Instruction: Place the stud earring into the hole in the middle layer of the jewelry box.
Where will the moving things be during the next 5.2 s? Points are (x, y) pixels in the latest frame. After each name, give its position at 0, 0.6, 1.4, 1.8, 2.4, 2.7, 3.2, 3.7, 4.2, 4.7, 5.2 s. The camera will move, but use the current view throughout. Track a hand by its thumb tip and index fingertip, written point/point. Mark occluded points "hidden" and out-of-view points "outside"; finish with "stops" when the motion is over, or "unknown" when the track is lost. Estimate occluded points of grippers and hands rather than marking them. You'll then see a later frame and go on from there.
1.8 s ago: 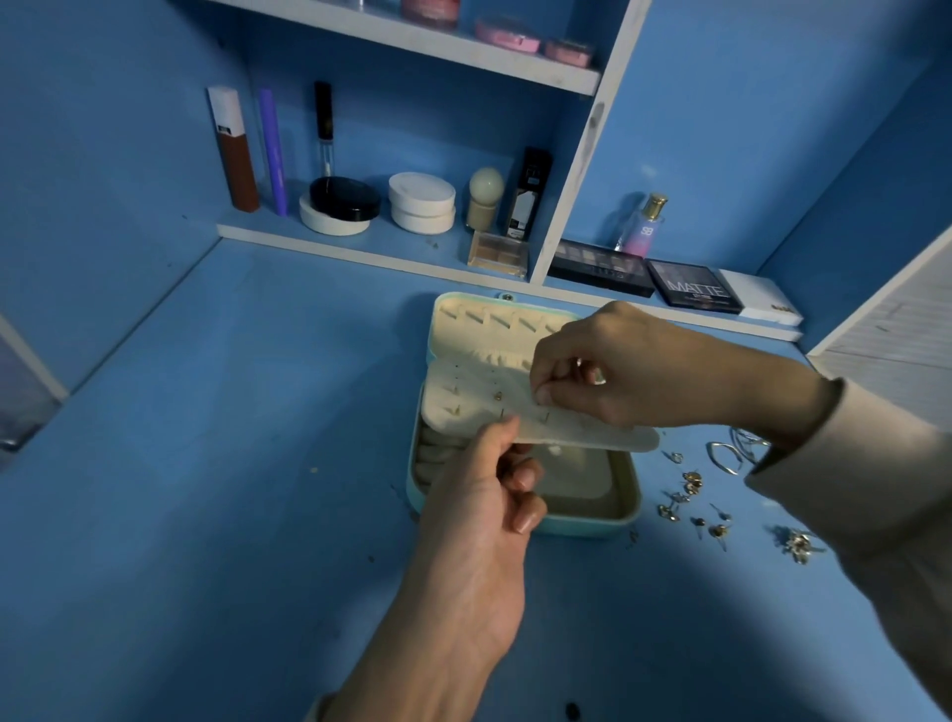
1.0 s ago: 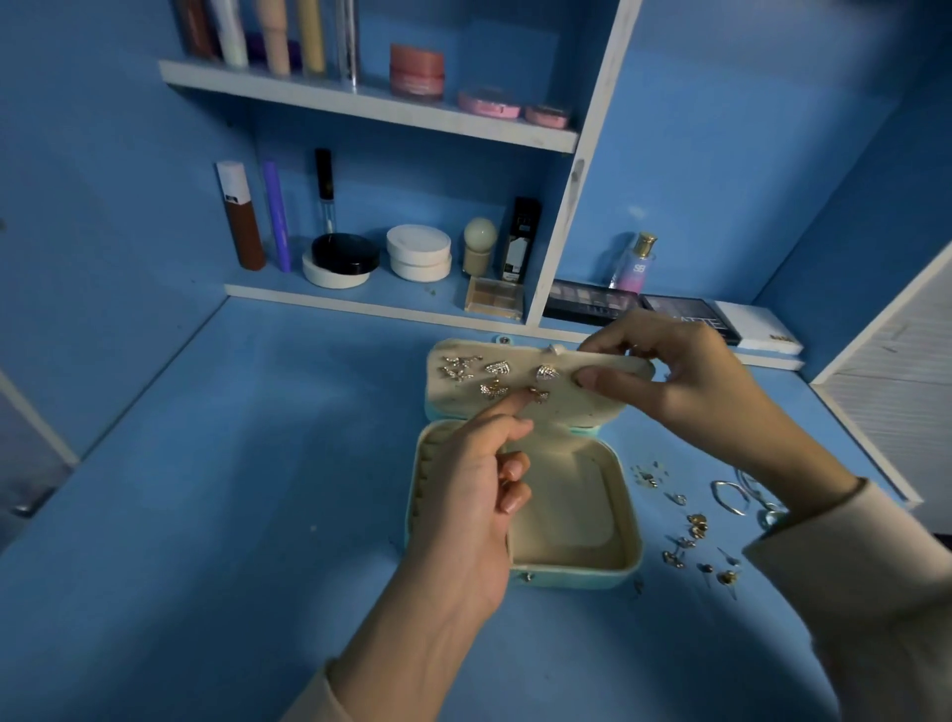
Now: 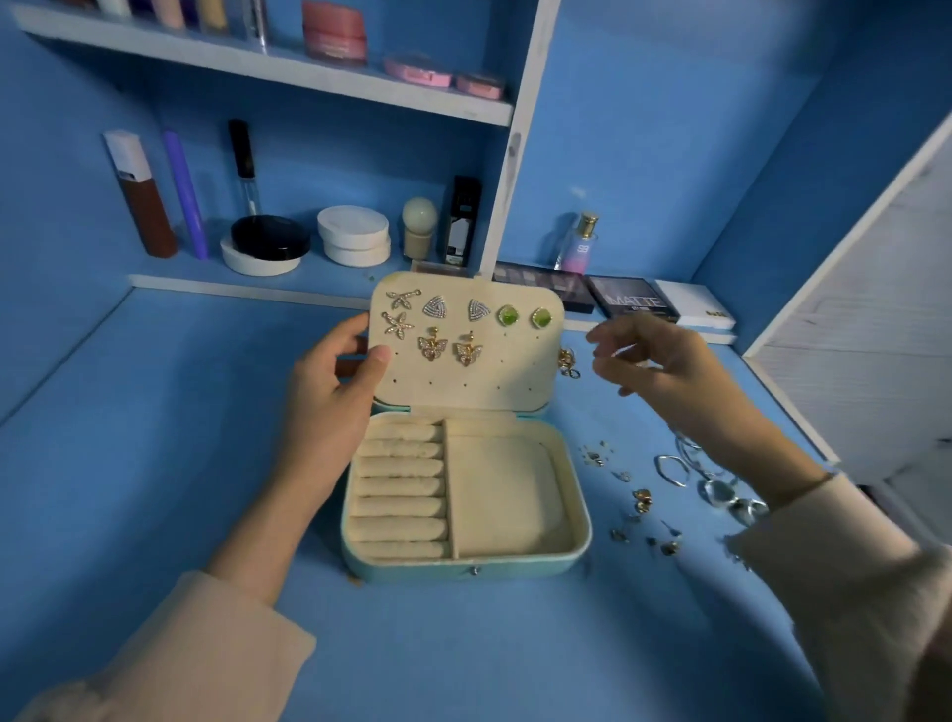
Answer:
small silver stud earring: hidden hidden (609, 414) (510, 354) (511, 344) stops
right hand: (592, 360)/(582, 340) (651, 474)/(643, 476) (612, 417)/(610, 418) (523, 356)/(511, 351) (522, 350)/(513, 342) (512, 345)/(505, 337) (515, 336)/(514, 337) (528, 343)/(511, 325) (551, 341)/(534, 325) (621, 435)/(612, 438) (625, 459)/(608, 459)

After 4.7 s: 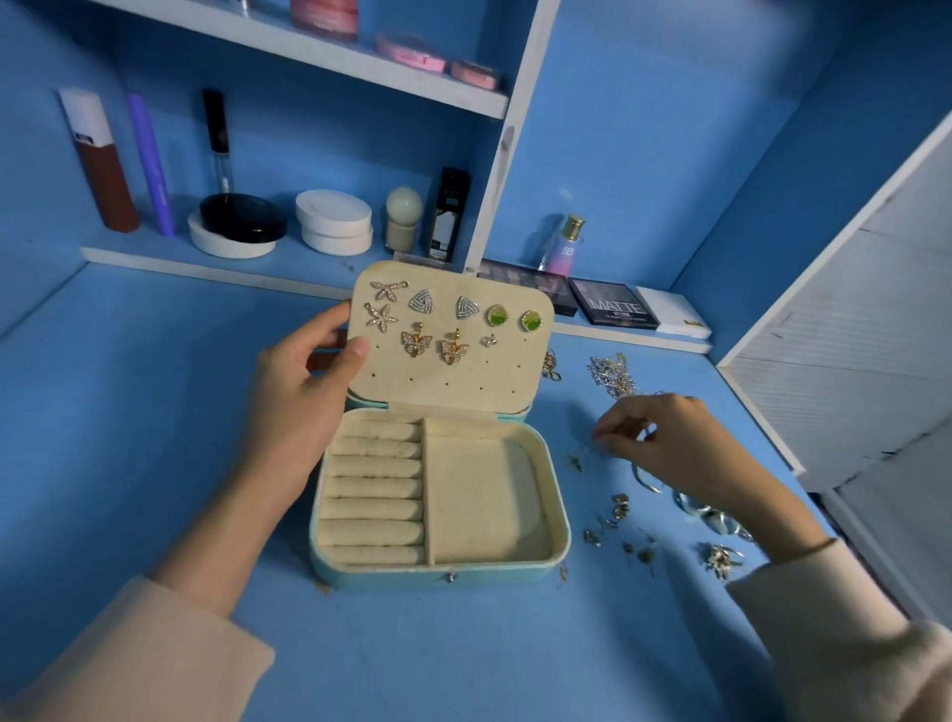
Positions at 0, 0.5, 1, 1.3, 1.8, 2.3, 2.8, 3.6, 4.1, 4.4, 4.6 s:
cream perforated earring panel: (448, 338) (448, 338) (449, 337) (450, 338) (455, 343) (453, 375) (446, 439) stops
left hand: (364, 336)/(378, 300) (366, 336)/(377, 301) (367, 337)/(379, 302) (366, 337)/(377, 302) (388, 378)/(392, 351) (525, 428)/(513, 384) (502, 451)/(487, 413) (493, 467)/(475, 434) (493, 463)/(470, 435) stops
right hand: (601, 440)/(593, 443) (604, 465)/(587, 463) (594, 461)/(588, 463) (577, 349)/(574, 351) (536, 300)/(541, 306) (560, 382)/(568, 385) (576, 500)/(565, 497) (502, 428)/(495, 434) (503, 424)/(496, 432) (503, 432)/(492, 439) (501, 439)/(492, 442)

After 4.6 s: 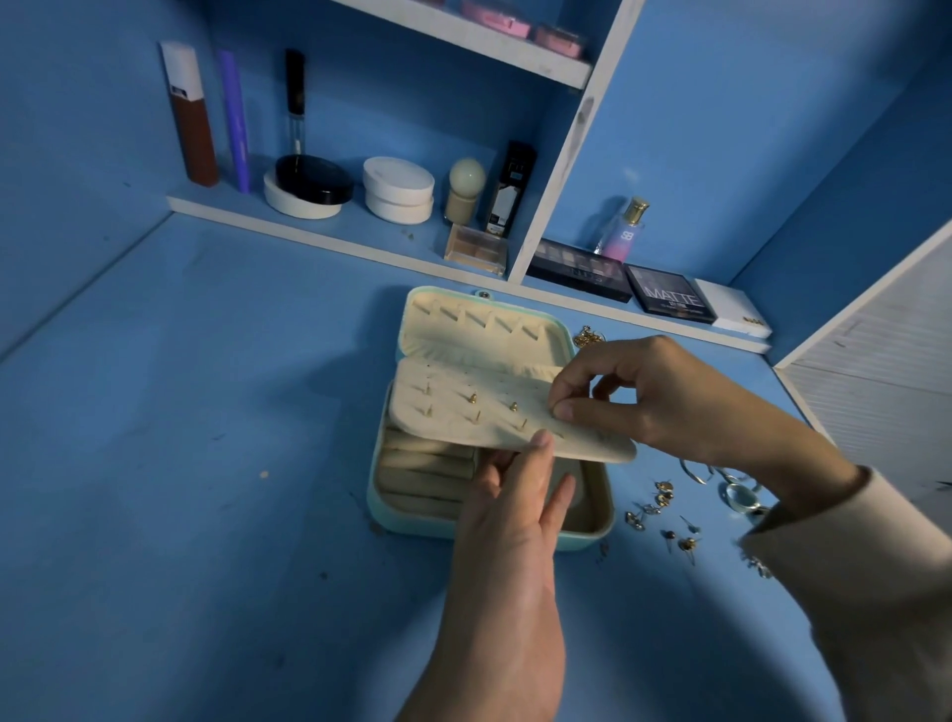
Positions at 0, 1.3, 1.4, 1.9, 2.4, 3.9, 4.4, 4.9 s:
cream perforated earring panel: (507, 408) (508, 400) (511, 396) (524, 336) (514, 311) stops
small silver stud earring: hidden hidden hidden hidden hidden (658, 477) (623, 403) (584, 327)
left hand: (547, 429)/(519, 402) (624, 480)/(554, 405) (592, 480)/(555, 402) (569, 412)/(546, 365) (425, 323)/(430, 299) (427, 319)/(432, 289) stops
right hand: (555, 410)/(546, 412) (591, 393)/(561, 386) (634, 399)/(583, 377) (639, 355)/(629, 331) (615, 319)/(607, 290) (664, 486)/(667, 493) (620, 412)/(615, 390) (586, 338)/(587, 312)

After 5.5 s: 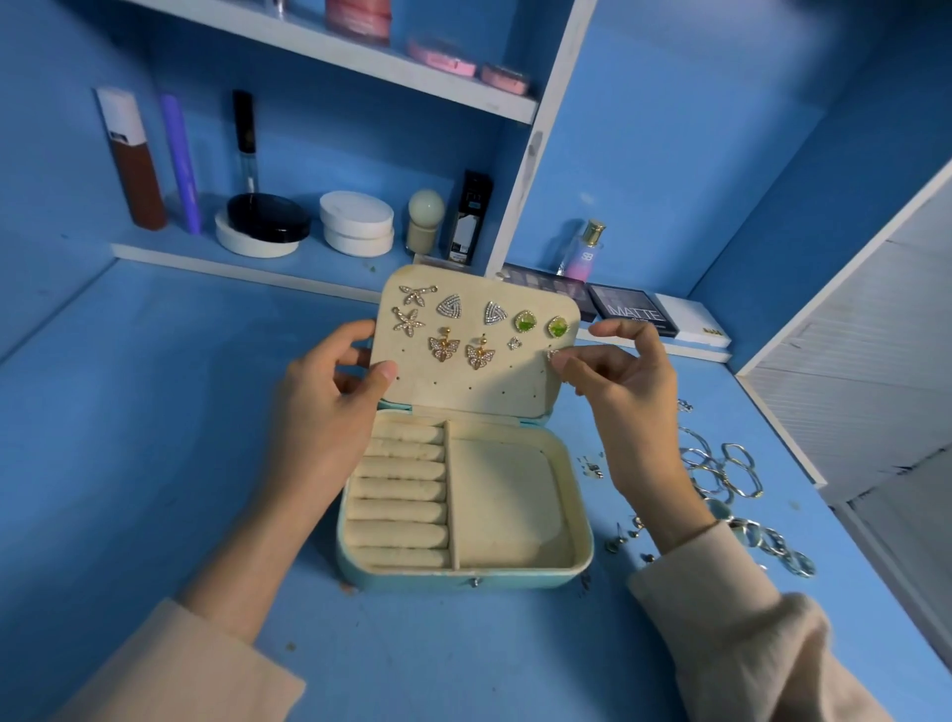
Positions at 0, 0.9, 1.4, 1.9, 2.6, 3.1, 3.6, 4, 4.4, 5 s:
cream perforated earring panel: (474, 342) (480, 347) (488, 405) (487, 428) (475, 445) stops
left hand: (395, 358)/(401, 328) (407, 375)/(375, 366) (577, 466)/(588, 429) (608, 469)/(607, 456) (569, 480)/(539, 480) stops
right hand: (556, 358)/(591, 334) (560, 358)/(577, 309) (578, 423)/(595, 365) (583, 443)/(590, 398) (638, 436)/(629, 432) (603, 481)/(597, 476) (601, 476)/(599, 479) (613, 498)/(604, 496) (617, 493)/(606, 489) (608, 464)/(602, 464)

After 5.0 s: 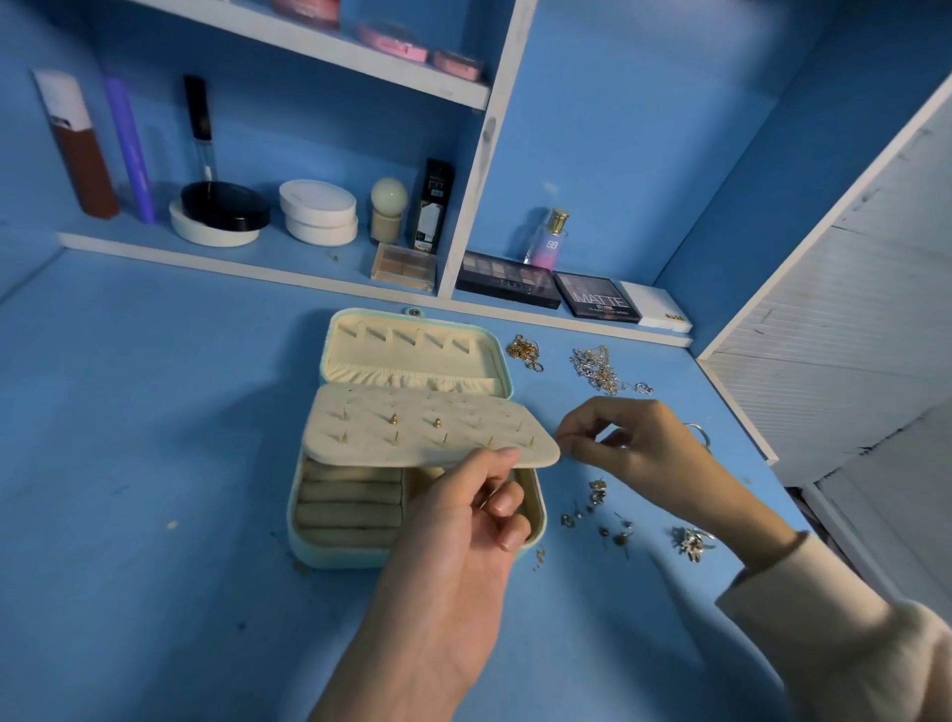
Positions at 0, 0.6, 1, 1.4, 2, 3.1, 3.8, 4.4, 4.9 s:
right hand: (564, 443)/(557, 444) (562, 480)/(553, 475) (565, 478)/(557, 474) (563, 445)/(562, 449) (522, 420)/(523, 423) (563, 473)/(561, 477) (573, 475)/(564, 469) (571, 477)/(558, 477) (559, 408)/(561, 413)

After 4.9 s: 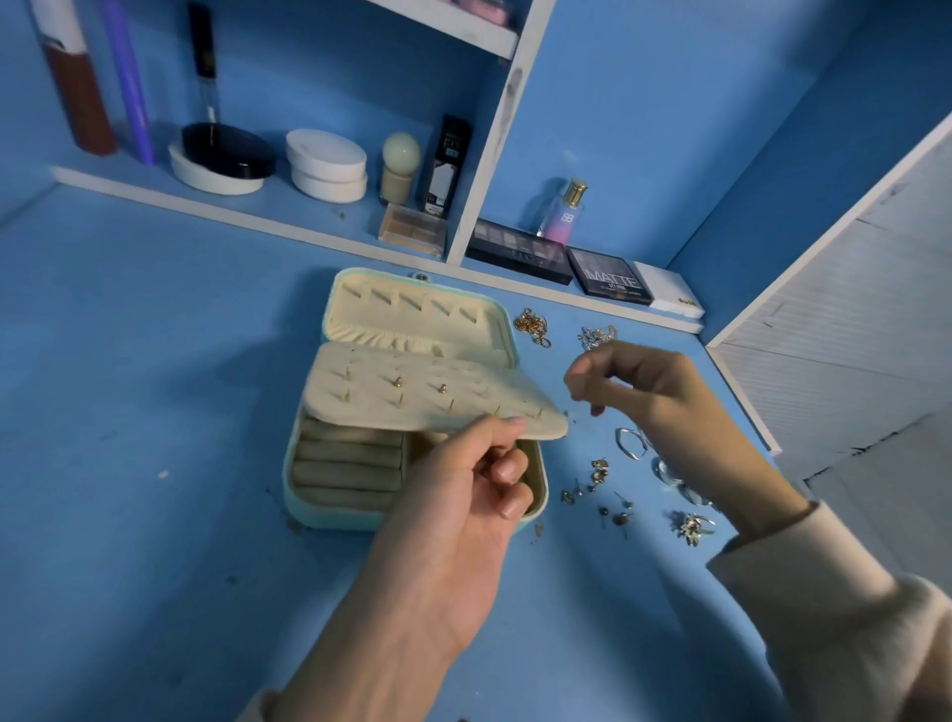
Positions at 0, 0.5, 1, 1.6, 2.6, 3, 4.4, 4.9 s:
cream perforated earring panel: (431, 392) (427, 391) (428, 392) (425, 394) (447, 337) (442, 297) (436, 287) (436, 287)
left hand: (527, 427)/(492, 426) (530, 427)/(488, 429) (529, 425)/(487, 427) (529, 423)/(492, 442) (557, 406)/(549, 361) (385, 307)/(380, 291) (367, 288)/(359, 276) (369, 289)/(363, 276)
right hand: (568, 382)/(570, 387) (532, 391)/(528, 394) (536, 397)/(528, 398) (539, 394)/(520, 398) (557, 361)/(553, 343) (540, 306)/(543, 287) (640, 490)/(619, 490) (644, 504)/(630, 500)

